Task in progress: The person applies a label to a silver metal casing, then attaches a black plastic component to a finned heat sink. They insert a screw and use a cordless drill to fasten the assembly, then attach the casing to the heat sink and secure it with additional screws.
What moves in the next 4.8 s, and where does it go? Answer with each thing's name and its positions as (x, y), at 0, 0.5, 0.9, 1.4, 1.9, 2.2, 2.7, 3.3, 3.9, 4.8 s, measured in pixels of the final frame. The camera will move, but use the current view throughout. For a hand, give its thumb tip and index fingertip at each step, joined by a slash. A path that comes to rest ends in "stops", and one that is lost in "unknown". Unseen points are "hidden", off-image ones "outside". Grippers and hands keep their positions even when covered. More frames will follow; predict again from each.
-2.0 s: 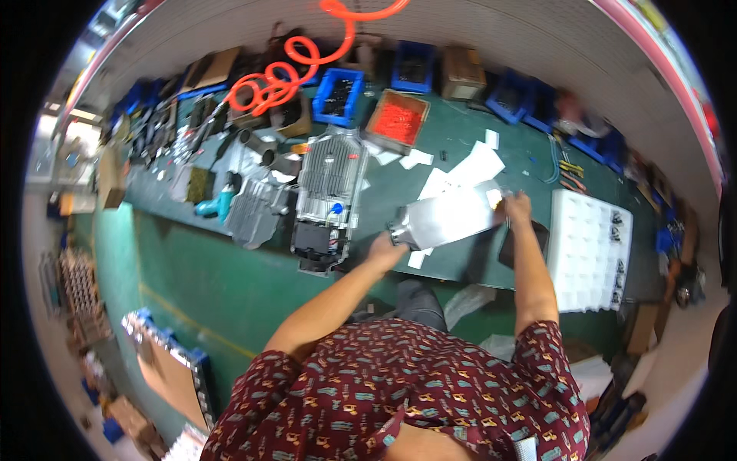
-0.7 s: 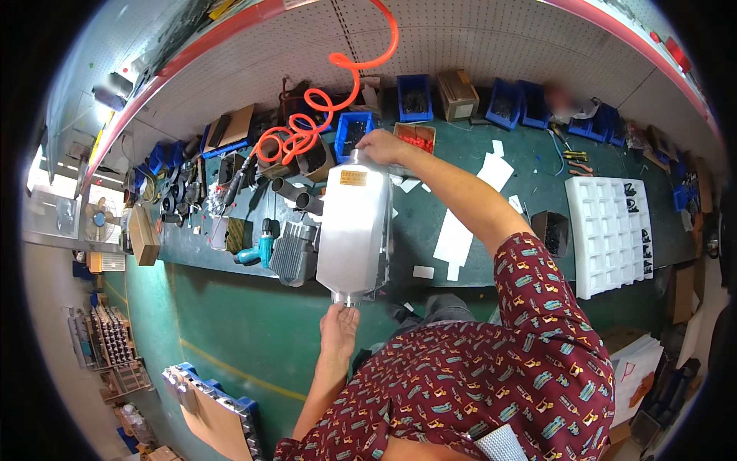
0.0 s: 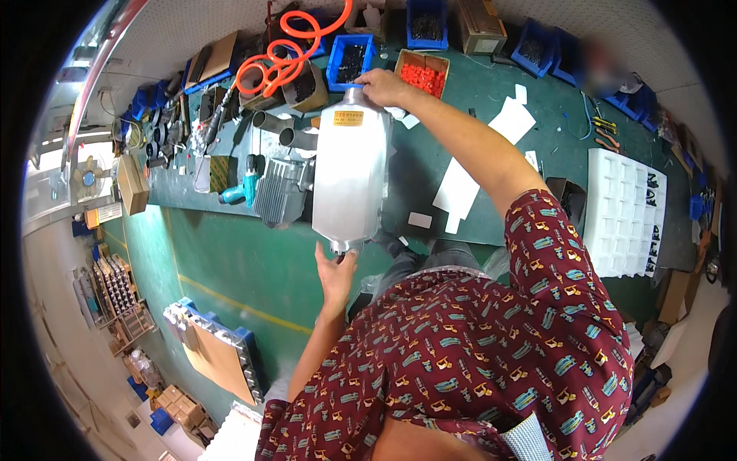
teal cordless drill: (243, 188) (243, 188) (243, 188) (243, 188) (243, 188) (243, 188) (258, 187) (220, 232) (224, 278) (234, 252)
left hand: (355, 252)/(338, 243) (360, 247)/(342, 241) (360, 248)/(344, 240) (353, 259)/(332, 242) (268, 246)/(265, 239) (250, 224)/(245, 208) (254, 198)/(256, 176) (232, 238)/(225, 223) (242, 285)/(243, 276) (247, 257)/(245, 253)
right hand: (365, 89)/(356, 85) (369, 90)/(361, 88) (373, 92)/(369, 94) (372, 85)/(362, 83) (320, 92)/(317, 90) (331, 88)/(331, 86) (320, 88)/(320, 88) (310, 245)/(307, 245) (332, 245)/(329, 247) (328, 218)/(324, 212)

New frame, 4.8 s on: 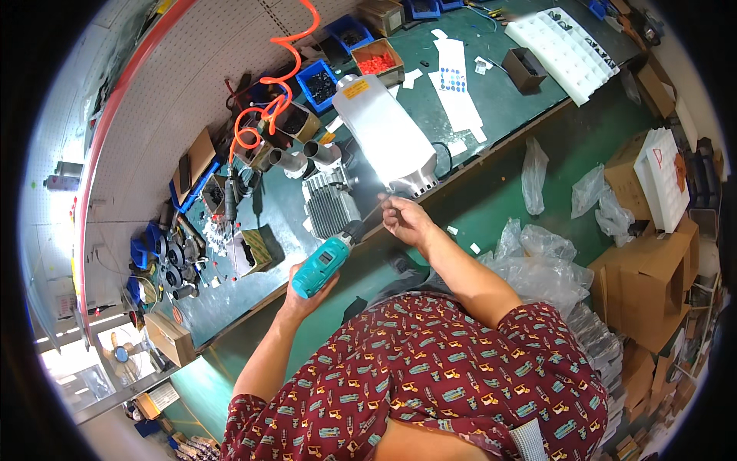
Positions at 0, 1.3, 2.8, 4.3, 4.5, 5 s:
teal cordless drill: (322, 265) (353, 172) (338, 110) (332, 39) (336, 38) (342, 46)
left hand: (337, 276)/(333, 272) (360, 206)/(363, 180) (362, 135)/(359, 137) (338, 63)/(338, 56) (340, 64)/(338, 58) (339, 70)/(336, 67)
right hand: (388, 197)/(381, 196) (416, 187)/(421, 199) (407, 90)/(398, 91) (379, 97)/(370, 101) (381, 98)/(371, 101) (399, 96)/(390, 99)

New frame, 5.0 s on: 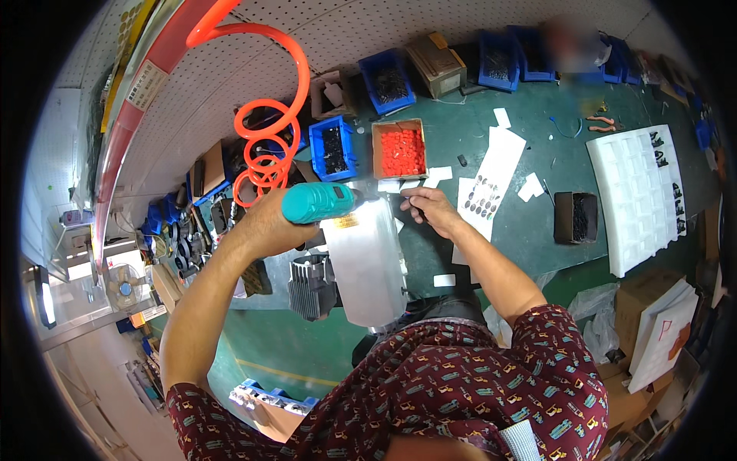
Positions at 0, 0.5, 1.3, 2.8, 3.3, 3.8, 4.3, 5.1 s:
teal cordless drill: (319, 204) (282, 209) (279, 302) (286, 201) (266, 213) (258, 211) (283, 314) (321, 368)
left hand: (314, 228)/(317, 209) (309, 235)/(308, 224) (299, 309)/(294, 295) (281, 233)/(279, 219) (277, 238)/(279, 227) (283, 216)/(281, 212) (310, 334)/(301, 308) (341, 379)/(339, 370)
right hand: (411, 201)/(402, 197) (408, 189)/(403, 188) (361, 203)/(363, 207) (356, 174)/(350, 178) (439, 230)/(431, 226) (437, 283)/(435, 276) (430, 302)/(427, 297) (417, 319)/(414, 322)

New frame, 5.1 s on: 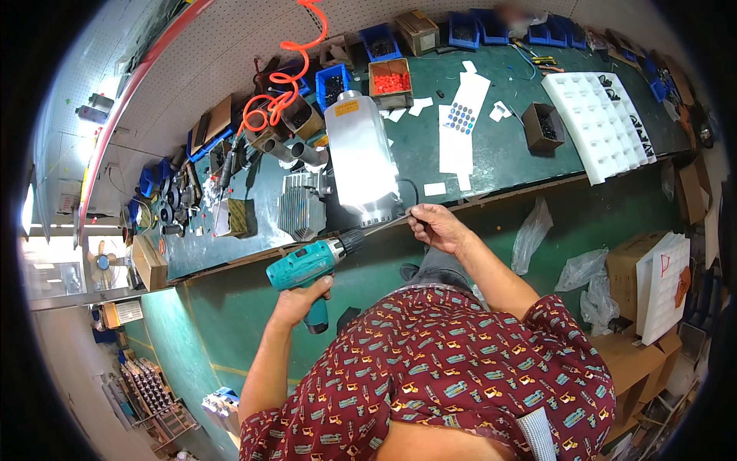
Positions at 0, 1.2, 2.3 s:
teal cordless drill: (306, 266) (366, 186) (465, 148)
left hand: (329, 280)/(327, 273) (353, 209)/(350, 193) (453, 169)/(446, 146)
right hand: (412, 208)/(410, 214) (403, 214)/(399, 207) (512, 143)/(507, 138)

